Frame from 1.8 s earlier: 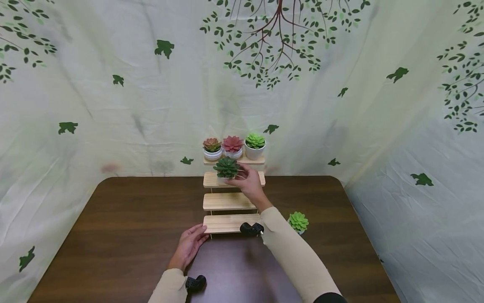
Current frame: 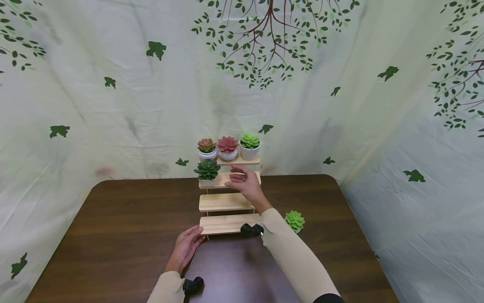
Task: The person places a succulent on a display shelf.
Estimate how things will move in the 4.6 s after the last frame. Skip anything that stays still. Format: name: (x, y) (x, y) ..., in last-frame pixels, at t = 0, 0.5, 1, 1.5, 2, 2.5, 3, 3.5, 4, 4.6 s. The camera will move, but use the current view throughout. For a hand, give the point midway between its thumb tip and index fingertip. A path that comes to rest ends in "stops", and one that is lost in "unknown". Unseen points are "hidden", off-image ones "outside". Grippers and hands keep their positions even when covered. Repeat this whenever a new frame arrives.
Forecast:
light green succulent in a round white pot: (294, 222) (294, 222) (294, 222) (294, 222) (294, 223) (294, 221) (299, 217) (299, 206) (287, 194) (267, 180)
right hand: (222, 175) (258, 181) (292, 202) (295, 222) (289, 223) (287, 223) (292, 218) (292, 206) (280, 195) (259, 181)

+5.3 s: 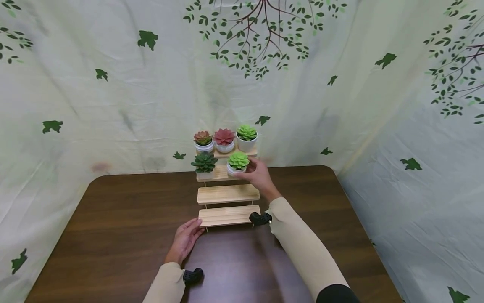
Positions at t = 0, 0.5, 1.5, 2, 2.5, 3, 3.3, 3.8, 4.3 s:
light green succulent in a round white pot: (237, 164) (229, 164) stops
small deep green succulent in a round white pot: (289, 235) (289, 235) (289, 235) (289, 235) (289, 235) (289, 235) (290, 235) (290, 229) (288, 209)
right hand: (231, 165) (221, 165) (247, 171) (270, 193) (279, 215) (281, 232) (279, 235) (281, 230) (280, 209)

